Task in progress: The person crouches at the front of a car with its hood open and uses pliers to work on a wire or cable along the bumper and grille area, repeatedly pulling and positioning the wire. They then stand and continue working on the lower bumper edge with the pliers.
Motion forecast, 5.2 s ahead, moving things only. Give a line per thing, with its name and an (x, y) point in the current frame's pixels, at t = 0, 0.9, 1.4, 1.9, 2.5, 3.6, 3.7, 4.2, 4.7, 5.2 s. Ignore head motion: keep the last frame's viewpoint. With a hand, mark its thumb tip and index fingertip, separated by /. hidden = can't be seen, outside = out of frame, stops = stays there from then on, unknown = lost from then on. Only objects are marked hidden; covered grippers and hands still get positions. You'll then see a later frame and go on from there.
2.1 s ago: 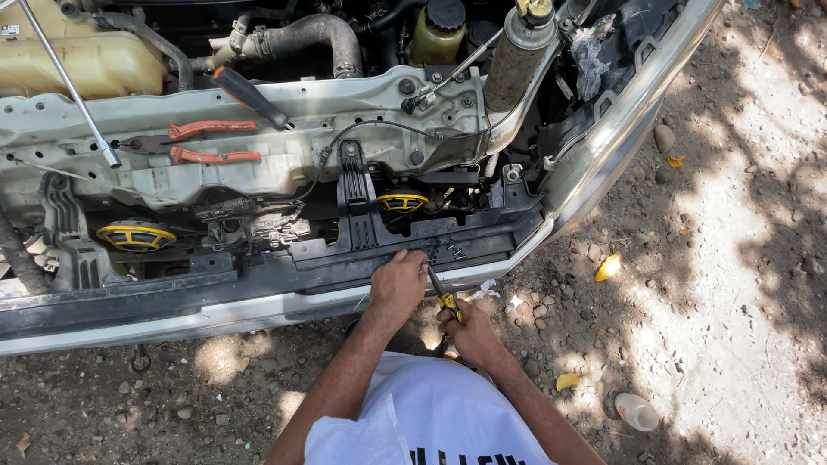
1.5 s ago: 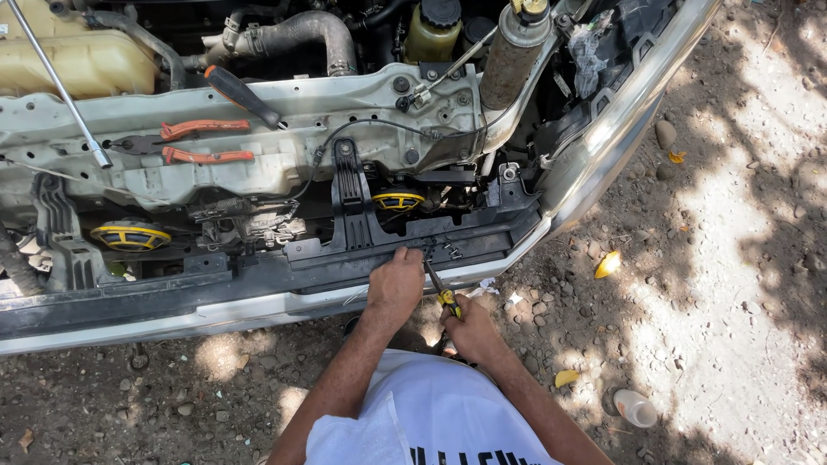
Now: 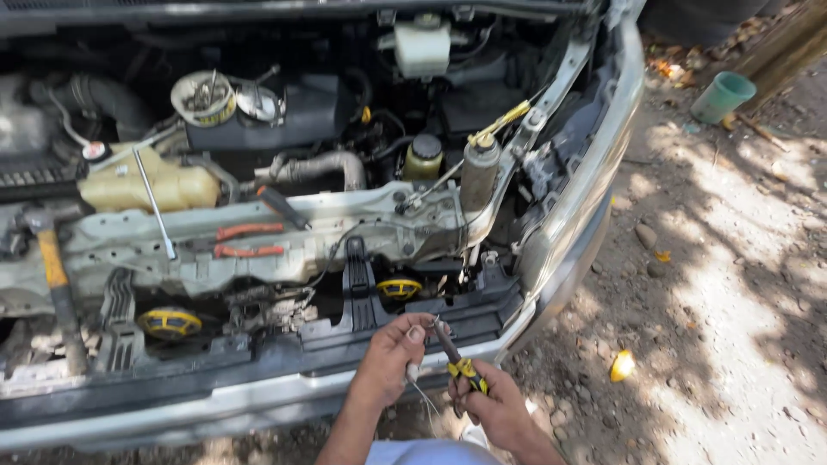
yellow-handled long-nose pliers: (460, 367) (475, 354) (450, 371) (451, 367) (441, 380) (441, 380) (442, 381) (439, 383) (436, 383) (428, 383)
thin metal wire: (424, 395) (458, 400) (446, 410) (418, 395) (396, 414) (397, 413) (397, 413) (393, 418) stops
left hand: (420, 330)/(432, 324) (434, 301)/(458, 302) (411, 321)/(430, 322) (411, 327)/(423, 325) (412, 352)/(415, 347) (416, 352)/(418, 343) (412, 356)/(411, 342) (414, 360)/(415, 349) stops
right hand: (465, 398)/(461, 390) (468, 367)/(470, 374) (447, 387)/(444, 384) (450, 379)/(448, 384) (440, 392)/(448, 396) (439, 393)/(446, 393) (439, 393)/(446, 391) (435, 393)/(433, 393) (432, 393)/(430, 395) (425, 393)/(422, 395)

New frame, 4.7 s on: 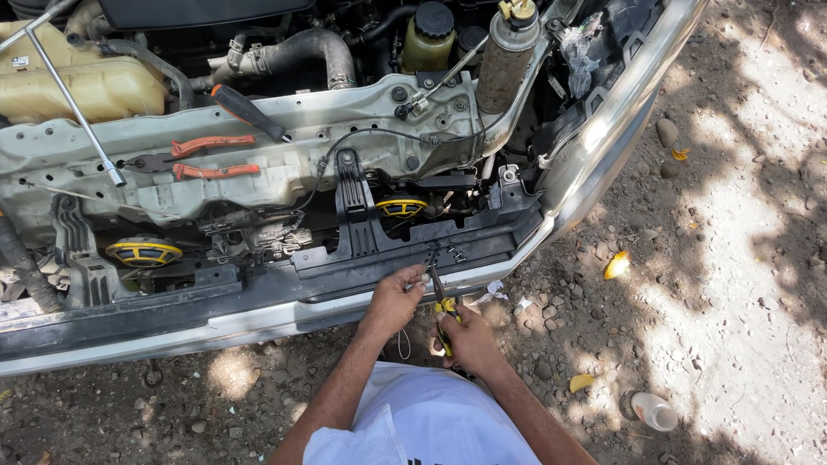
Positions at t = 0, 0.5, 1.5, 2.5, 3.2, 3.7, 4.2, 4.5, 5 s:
yellow-handled long-nose pliers: (445, 305) (437, 306) (447, 311) (445, 303) (445, 309) (467, 313) (419, 190) (344, 157) (312, 157)
thin metal wire: (403, 340) (407, 341) (358, 319) (361, 317) (355, 321) (359, 328) (383, 343) (368, 342) (290, 320)
left hand: (422, 284)/(423, 267) (422, 286)/(421, 267) (414, 297)/(419, 262) (422, 298)/(416, 263) (419, 302)/(420, 265) (421, 296)/(413, 259) (378, 310)/(384, 301) (353, 320)/(385, 330) (288, 330)/(302, 325)
right hand: (441, 316)/(438, 316) (434, 316)/(430, 316) (445, 325)/(445, 333) (445, 315)/(453, 314) (448, 324)/(454, 320) (471, 327)/(474, 321) (425, 213)/(431, 199) (359, 180)/(356, 158) (335, 175)/(322, 154)

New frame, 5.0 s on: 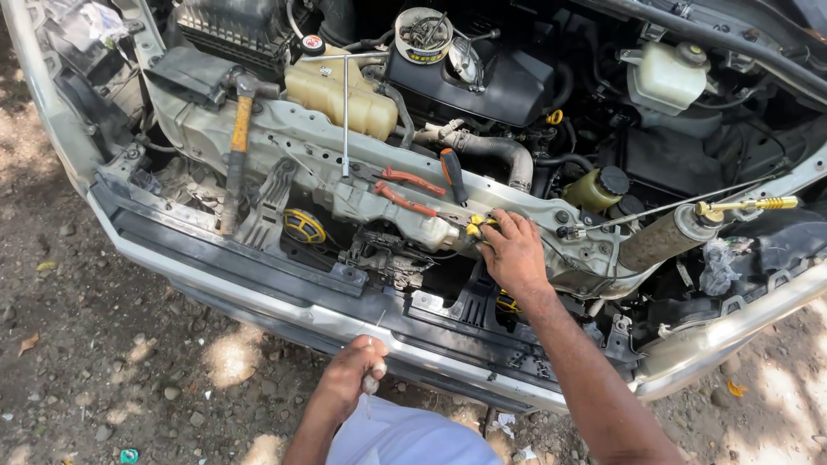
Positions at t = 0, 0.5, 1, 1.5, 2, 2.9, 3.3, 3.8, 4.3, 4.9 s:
thin metal wire: (376, 342) (375, 313) (395, 324) (388, 329) (393, 351) (371, 389) (306, 348) (225, 292) (138, 275) (207, 303)
yellow-handled hammer: (238, 147) (238, 147) (238, 147) (238, 147) (238, 147) (238, 147) (238, 147) (238, 147) (241, 151) (290, 162)
left hand: (371, 351)/(382, 353) (375, 331)/(393, 327) (393, 340)/(411, 342) (389, 343)/(394, 356) (388, 369)/(374, 378) (358, 399)/(365, 394) (298, 359)/(307, 360) (205, 313)/(206, 305) (127, 286)/(139, 283) (193, 321)/(202, 312)
right hand: (482, 248)/(483, 228) (478, 254)/(492, 230) (423, 307)/(413, 306) (398, 320)/(394, 326) (412, 328)/(405, 347) (391, 376)/(393, 375) (326, 323)/(329, 325) (249, 275)/(248, 278) (231, 204)/(265, 189) (277, 217)/(298, 205)

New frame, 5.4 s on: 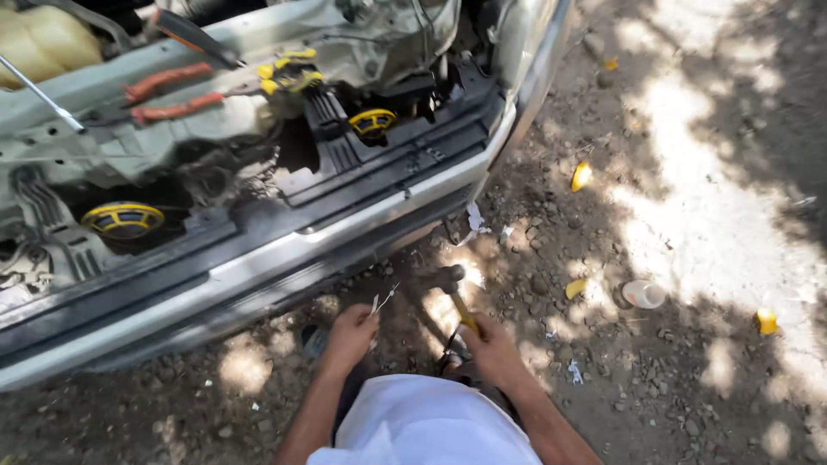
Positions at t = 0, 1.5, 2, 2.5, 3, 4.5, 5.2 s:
thin metal wire: (384, 300) hidden hidden hidden hidden (445, 250) (439, 255)
yellow-handled hammer: (464, 313) (521, 288) (656, 300) (633, 351) (573, 278) (483, 250) (492, 244)
white cloth: hidden (515, 315) (616, 289) hidden hidden hidden hidden
left hand: (376, 315)/(376, 312) (481, 284)/(480, 295) (624, 304)/(602, 310) (714, 300)/(701, 299) (473, 257)/(474, 261) (440, 251)/(438, 256) (428, 260)/(424, 262)
right hand: (462, 329)/(462, 327) (504, 294)/(497, 291) (674, 296)/(655, 302) (611, 321)/(603, 331) (561, 287)/(557, 286) (478, 261)/(481, 254) (487, 262)/(487, 256)

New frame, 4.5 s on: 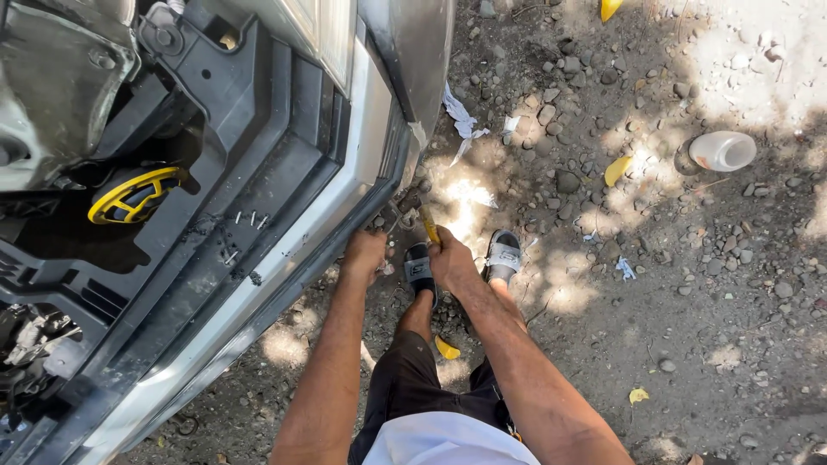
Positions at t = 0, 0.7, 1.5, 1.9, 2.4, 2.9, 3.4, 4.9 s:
left hand: (384, 235)/(387, 239) (379, 243)/(377, 243) (383, 235)/(379, 238) (381, 235)/(376, 236) (381, 233)/(380, 238) (384, 235)/(374, 234) (383, 236)/(377, 236) (384, 226)/(376, 224)
right hand: (433, 242)/(440, 221) (439, 250)/(445, 230) (436, 247)/(440, 241) (430, 248)/(432, 249) (426, 248)/(433, 243) (430, 247)/(436, 244) (432, 241)/(439, 240) (429, 241)/(432, 239)

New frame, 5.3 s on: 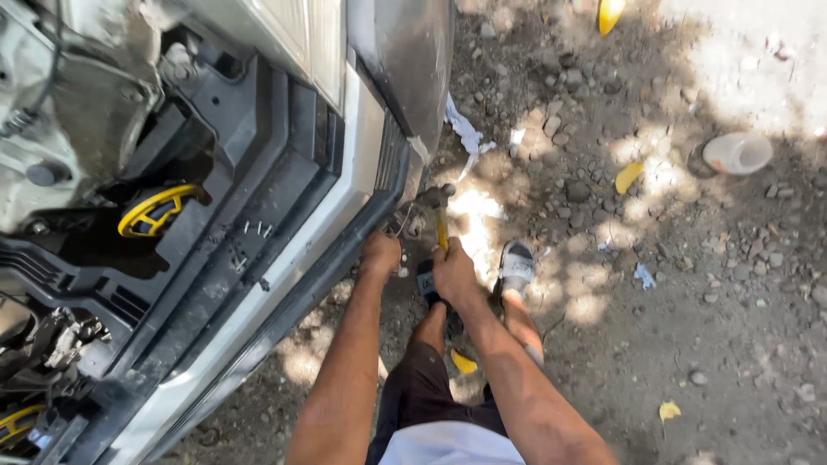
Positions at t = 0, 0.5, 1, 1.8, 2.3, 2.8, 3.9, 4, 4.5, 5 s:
thin metal wire: (402, 226) (403, 230) (395, 237) (395, 238) (392, 239) (393, 235) (403, 232) stops

